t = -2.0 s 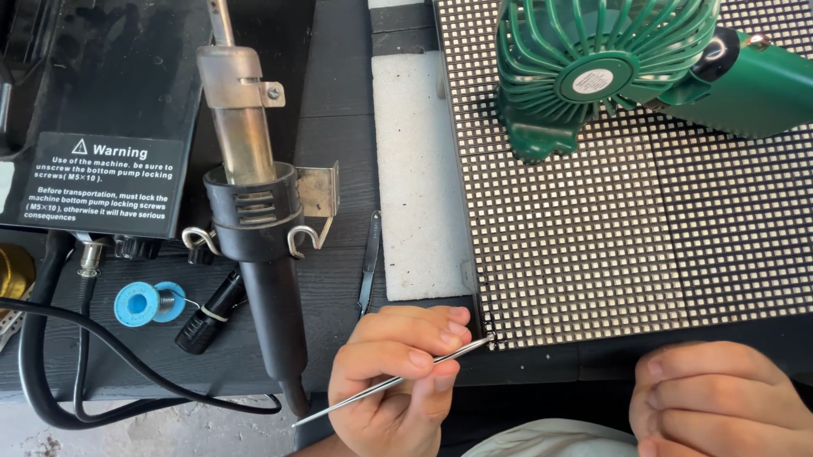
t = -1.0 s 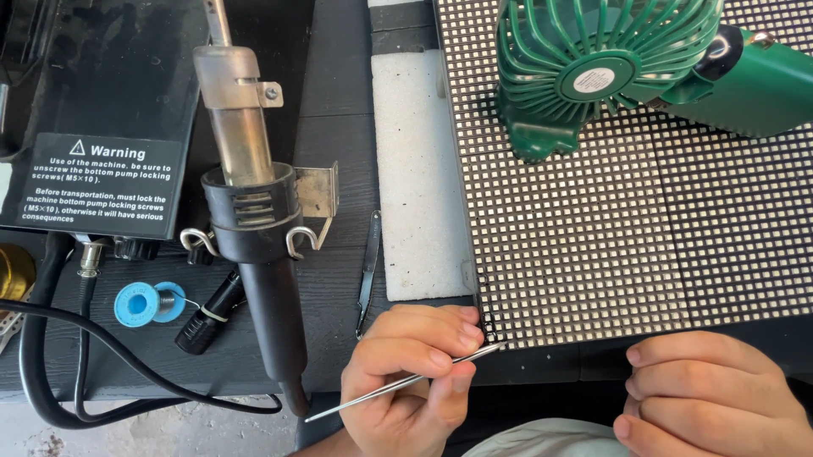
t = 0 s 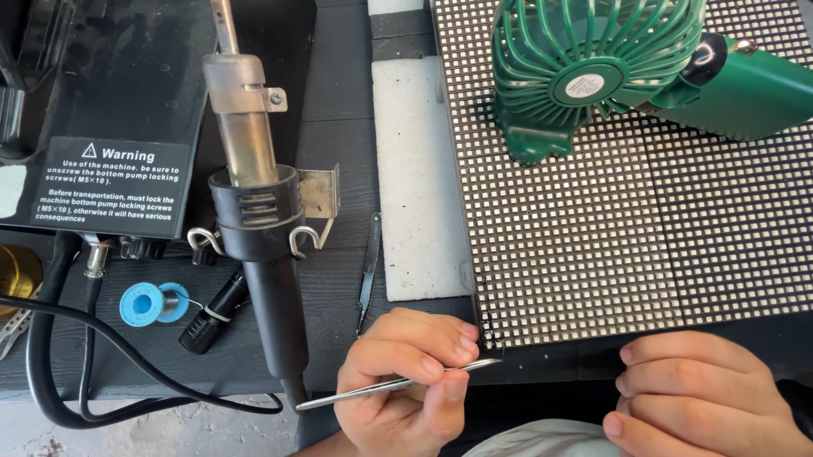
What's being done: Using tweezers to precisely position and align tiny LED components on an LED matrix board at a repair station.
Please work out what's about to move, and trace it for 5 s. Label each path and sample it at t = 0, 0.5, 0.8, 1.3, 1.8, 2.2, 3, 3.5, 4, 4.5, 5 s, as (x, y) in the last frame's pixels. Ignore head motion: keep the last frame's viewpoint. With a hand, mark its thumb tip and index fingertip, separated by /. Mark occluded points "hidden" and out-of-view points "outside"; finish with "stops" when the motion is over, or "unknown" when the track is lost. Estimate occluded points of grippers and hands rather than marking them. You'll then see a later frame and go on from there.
silver curved-tip tweezers: (398, 383) (401, 386) (399, 386) (400, 383) (381, 383) (407, 435) (419, 380) (413, 362) stops
left hand: (458, 369)/(435, 371) (466, 372)/(444, 369) (466, 376)/(443, 372) (467, 372)/(445, 371) (435, 373)/(417, 370) (484, 421)/(463, 411) (453, 378)/(432, 360) (455, 356)/(437, 353) stops
right hand: (601, 408)/(617, 428) (529, 450)/(537, 368) (516, 448)/(515, 355) (511, 427)/(511, 352) (505, 403)/(501, 351) (507, 407)/(508, 347) (534, 395)/(517, 358) (506, 382)/(518, 360) (509, 386)/(518, 361) stops

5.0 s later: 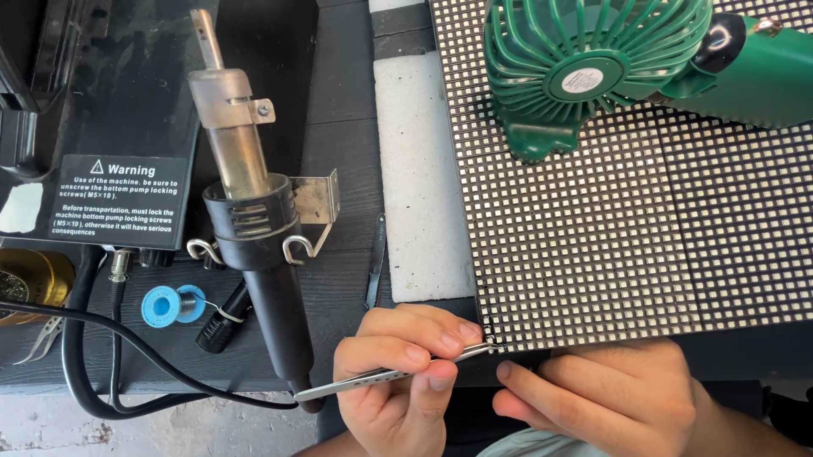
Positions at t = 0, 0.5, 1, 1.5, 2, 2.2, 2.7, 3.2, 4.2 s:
silver curved-tip tweezers: (393, 374) (394, 370) (393, 368) (398, 378) (422, 421) (407, 423) (405, 404) (406, 398) (405, 363)
left hand: (435, 367)/(419, 362) (438, 362)/(423, 362) (434, 365)/(420, 359) (446, 386)/(432, 377) (494, 441)/(466, 422) (471, 442)/(442, 425) (466, 421)/(432, 402) (466, 426)/(442, 407) (452, 367)/(430, 361)
right hand: (500, 400)/(510, 371) (497, 399)/(507, 370) (497, 400)/(508, 372) (504, 406)/(510, 372) (537, 427)/(511, 368) (517, 412)/(507, 379) (523, 447)/(526, 368) (529, 437)/(536, 431) (519, 429)/(531, 408)

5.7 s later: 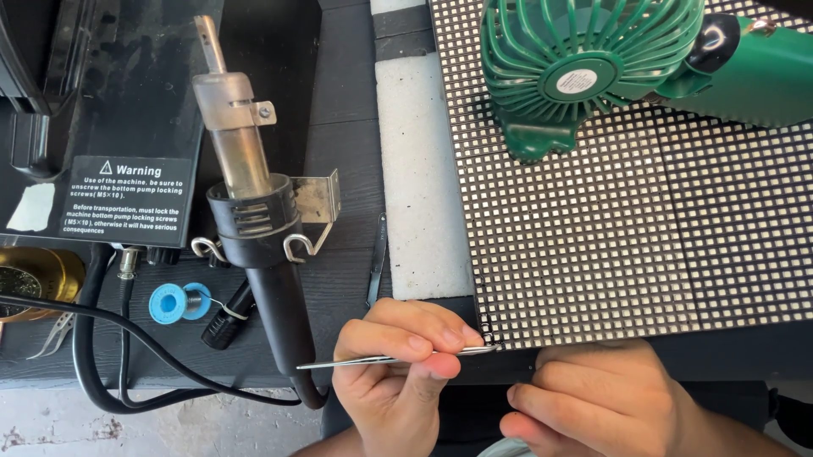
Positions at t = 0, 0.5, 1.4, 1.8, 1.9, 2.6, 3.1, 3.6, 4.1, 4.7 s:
silver curved-tip tweezers: (395, 359) (394, 359) (395, 354) (393, 354) (394, 355) (391, 354) (375, 349) (387, 370) (390, 371) (395, 383)
left hand: (445, 358)/(419, 355) (446, 358)/(420, 354) (443, 355)/(422, 349) (440, 356)/(419, 350) (442, 357)/(421, 351) (438, 355)/(417, 349) (405, 355)/(392, 346) (430, 372)/(414, 364) (437, 371)/(415, 365) (448, 389)/(425, 382)

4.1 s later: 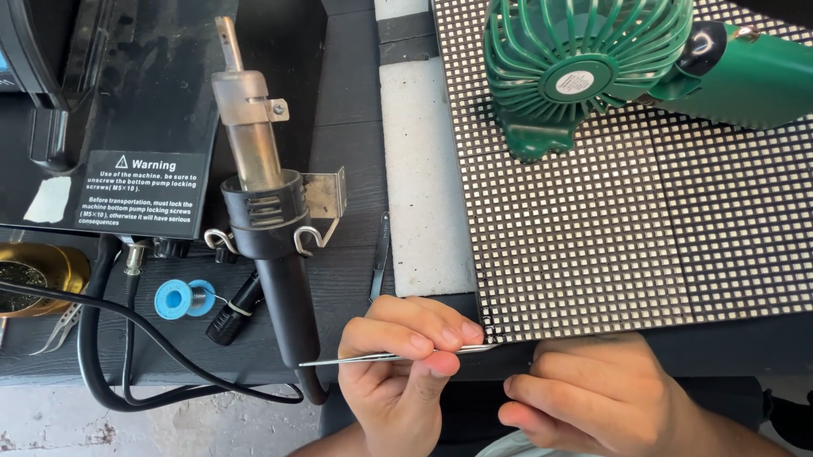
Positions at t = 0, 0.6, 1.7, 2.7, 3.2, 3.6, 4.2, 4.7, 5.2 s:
silver curved-tip tweezers: (398, 357) (402, 368) (402, 408) (403, 355) (394, 350) stops
left hand: (443, 356)/(421, 352) (453, 374)/(431, 368) (465, 424)/(454, 407) (446, 359)/(406, 348) (432, 350)/(416, 344) stops
right hand: (507, 414)/(511, 390) (512, 404)/(524, 376) (538, 448)/(521, 373) (520, 416)/(523, 407) (506, 404)/(511, 376) (505, 406)/(509, 372) (504, 406)/(505, 377) stops

